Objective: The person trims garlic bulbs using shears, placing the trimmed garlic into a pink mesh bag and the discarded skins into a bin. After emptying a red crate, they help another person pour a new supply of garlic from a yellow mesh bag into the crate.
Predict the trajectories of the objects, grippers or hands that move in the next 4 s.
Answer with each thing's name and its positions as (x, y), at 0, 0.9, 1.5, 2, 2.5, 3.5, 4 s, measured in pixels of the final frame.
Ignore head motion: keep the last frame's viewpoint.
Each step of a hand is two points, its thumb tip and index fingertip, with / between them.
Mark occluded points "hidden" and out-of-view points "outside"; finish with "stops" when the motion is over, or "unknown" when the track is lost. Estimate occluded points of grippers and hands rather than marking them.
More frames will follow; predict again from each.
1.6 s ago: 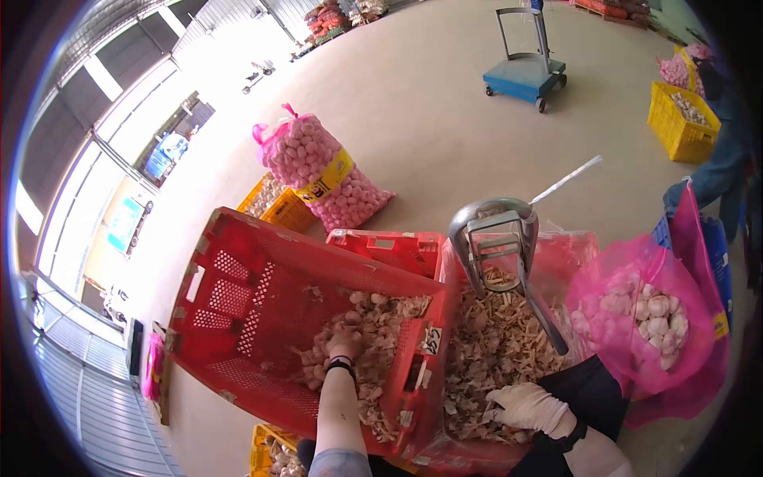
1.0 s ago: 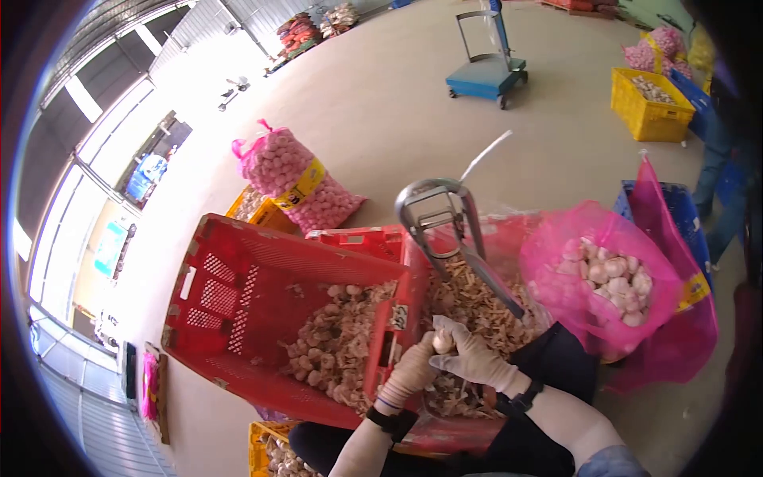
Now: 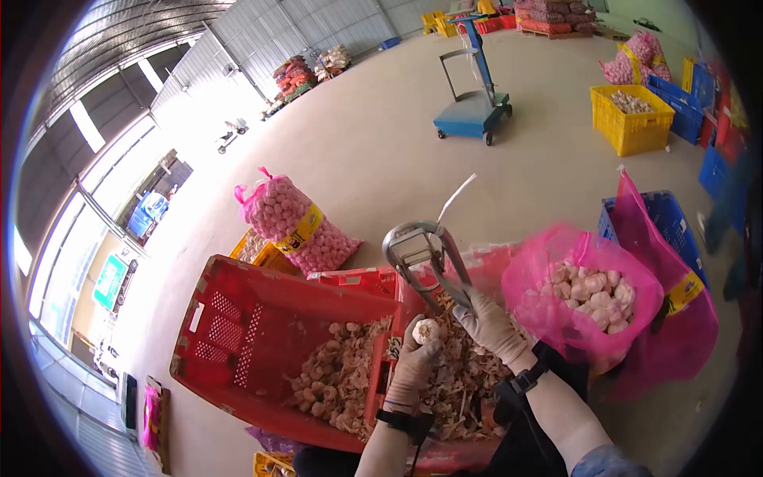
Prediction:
metal lever shears: (451, 286) (457, 296) (457, 298) (453, 288) (465, 301) (456, 294) (464, 304)
garlic bulb: (426, 332) (423, 303) (420, 301) (414, 315) (444, 341) (415, 318) (417, 302)
left hand: (436, 340)/(425, 318) (441, 301)/(430, 295) (438, 298)/(432, 299) (422, 315)/(422, 307) (441, 345)/(455, 342) (418, 317)/(412, 307) (413, 298)/(423, 293)
right hand: (457, 309)/(463, 297) (464, 308)/(466, 321) (463, 308)/(464, 328) (466, 313)/(472, 299) (444, 356)/(440, 327) (461, 317)/(465, 319) (472, 311)/(467, 331)

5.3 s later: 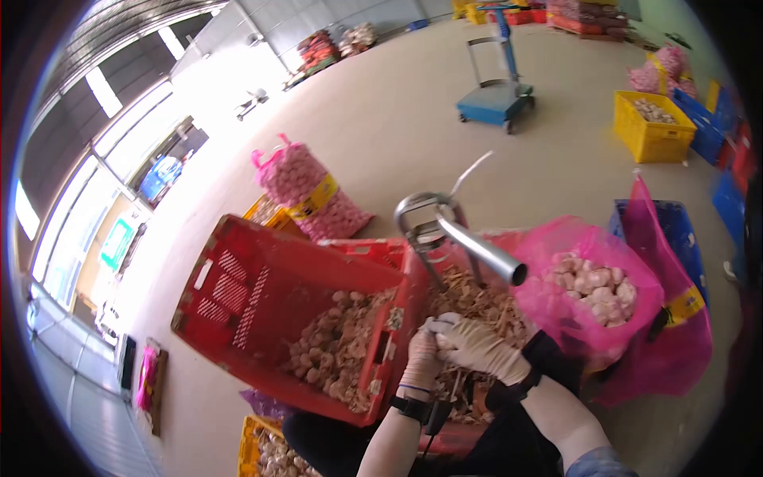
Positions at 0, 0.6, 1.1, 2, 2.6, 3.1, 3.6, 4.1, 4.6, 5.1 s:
metal lever shears: (477, 247) (477, 247) (477, 247) (477, 247) (477, 247) (457, 268) (466, 274) stops
garlic bulb: hidden hidden (359, 330) (416, 343) (440, 356) (409, 327) (428, 282) (432, 274) (435, 277) (415, 309)
left hand: (429, 317)/(447, 320) (341, 350)/(339, 350) (351, 334)/(357, 337) (410, 330)/(419, 333) (450, 356)/(444, 344) (406, 319)/(411, 317) (435, 275)/(433, 276) (438, 268)/(443, 271) (427, 267)/(436, 270) (404, 297)/(414, 303)
right hand: (441, 351)/(433, 324) (602, 266)/(603, 250) (513, 267)/(500, 268) (419, 355)/(417, 346) (452, 292)/(450, 310) (455, 285)/(464, 262) (466, 284)/(467, 293) (469, 283)/(469, 300) (468, 288)/(476, 285) (472, 288)/(475, 289)

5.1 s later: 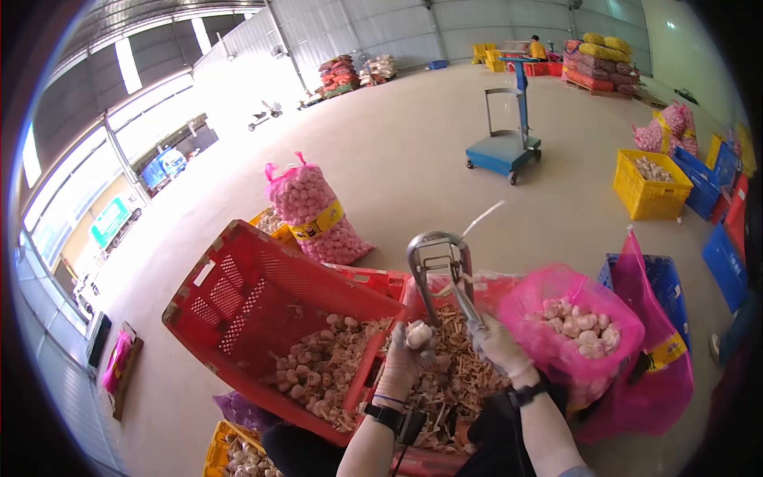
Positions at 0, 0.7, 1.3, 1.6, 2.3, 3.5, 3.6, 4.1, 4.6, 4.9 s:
garlic bulb: (418, 335) (435, 351) (434, 314) (439, 305) (434, 305) (434, 303) (435, 304) (433, 318) (478, 344) (464, 350)
left hand: (409, 323)/(418, 330) (431, 346)/(437, 348) (444, 320)/(440, 307) (452, 309)/(443, 299) (448, 305)/(443, 304) (447, 306)/(440, 300) (447, 305)/(440, 299) (438, 321)/(437, 308) (434, 349)/(441, 355) (473, 367)/(473, 353)
right hand: (473, 321)/(475, 322) (437, 343)/(434, 339) (464, 317)/(468, 310) (465, 318)/(466, 318) (472, 312)/(467, 332) (477, 318)/(472, 338) (476, 320)/(471, 339) (471, 328)/(477, 319) (494, 331)/(465, 328) (477, 343)/(459, 340)

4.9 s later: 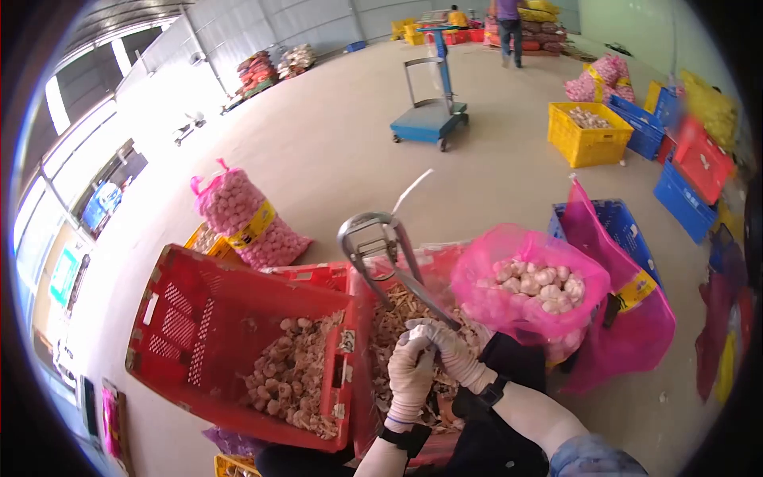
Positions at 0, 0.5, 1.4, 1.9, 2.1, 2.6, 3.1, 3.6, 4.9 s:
garlic bulb: hidden hidden hidden hidden (324, 367) (395, 351) (394, 333) (373, 308) (376, 291)
left hand: (435, 349)/(430, 335) (367, 351)/(369, 354) (302, 347)/(293, 342) (305, 375)/(310, 384) (307, 352)/(335, 358) (403, 360)/(387, 339) (400, 336)/(401, 328) (381, 308)/(380, 299) (386, 292)/(375, 288)
right hand: (431, 325)/(413, 324) (411, 389)/(409, 378) (395, 378)/(402, 371) (398, 384)/(401, 377) (380, 376)/(374, 356) (403, 332)/(390, 347) (399, 345)/(394, 325) (410, 297)/(419, 291) (415, 301)/(423, 299)

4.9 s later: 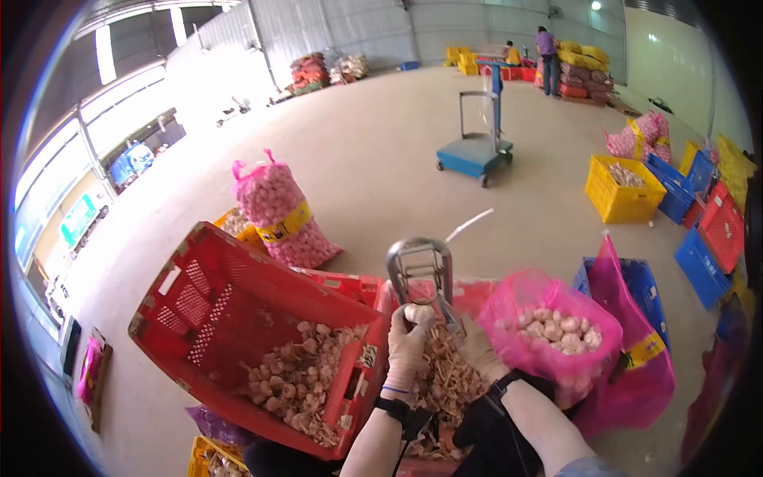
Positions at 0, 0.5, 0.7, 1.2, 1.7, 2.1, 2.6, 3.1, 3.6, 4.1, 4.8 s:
metal lever shears: (448, 315) (458, 324) (458, 324) (458, 324) (458, 324) (458, 324) (451, 312) (455, 318) (453, 318) (459, 328) (459, 328)
garlic bulb: (417, 314) (433, 347) (424, 361) (426, 377) (419, 366) (409, 370) (396, 356) (408, 319) (411, 322) (420, 368) (425, 357)
left hand: (427, 317)/(416, 310) (420, 342)/(433, 345) (432, 354)/(429, 344) (418, 355)/(430, 363) (407, 355)/(411, 356) (390, 353)/(414, 358) (377, 342)/(401, 346) (395, 299)/(415, 306) (394, 305)/(418, 312) (399, 349)/(419, 354) (407, 364)/(416, 367)
right hand: (450, 329)/(456, 328) (430, 362)/(439, 332) (427, 372)/(425, 350) (432, 372)/(428, 369) (424, 366)/(430, 365) (417, 373)/(423, 358) (471, 320)/(473, 313) (470, 326)/(458, 347) (454, 334)/(456, 336) (415, 375)/(415, 356) (425, 366)/(424, 342)

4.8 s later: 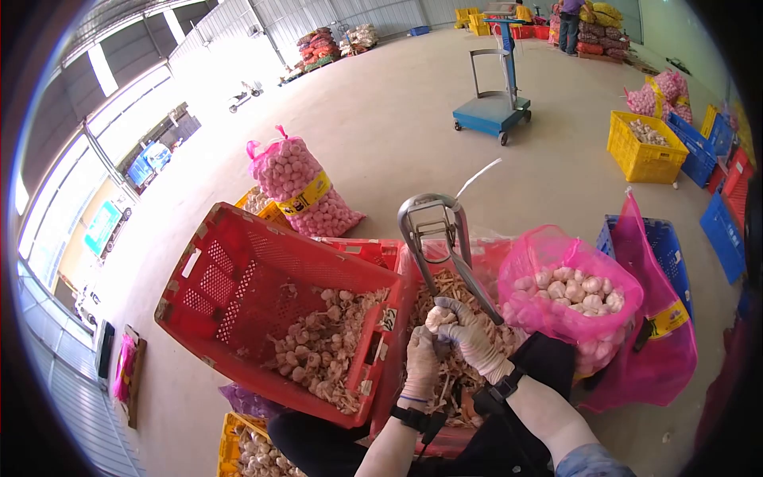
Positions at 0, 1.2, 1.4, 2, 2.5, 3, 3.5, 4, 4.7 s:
garlic bulb: (440, 318) (420, 347) (429, 348) (426, 343) (409, 339) (402, 349) (417, 349) (423, 344) (432, 342)
left hand: (422, 326)/(432, 329) (402, 331)/(425, 339) (408, 334)/(433, 339) (417, 339)/(423, 336) (398, 333)/(413, 332) (389, 336)/(407, 342) (399, 338)/(416, 346) (399, 334)/(414, 342) (423, 355)/(427, 357)
right hand: (439, 328)/(438, 303) (418, 353)/(412, 337) (432, 336)/(429, 333) (428, 341)/(429, 335) (425, 339)/(429, 324) (414, 356)/(412, 336) (413, 351)/(418, 346) (436, 339)/(422, 350) (436, 329)/(433, 350)

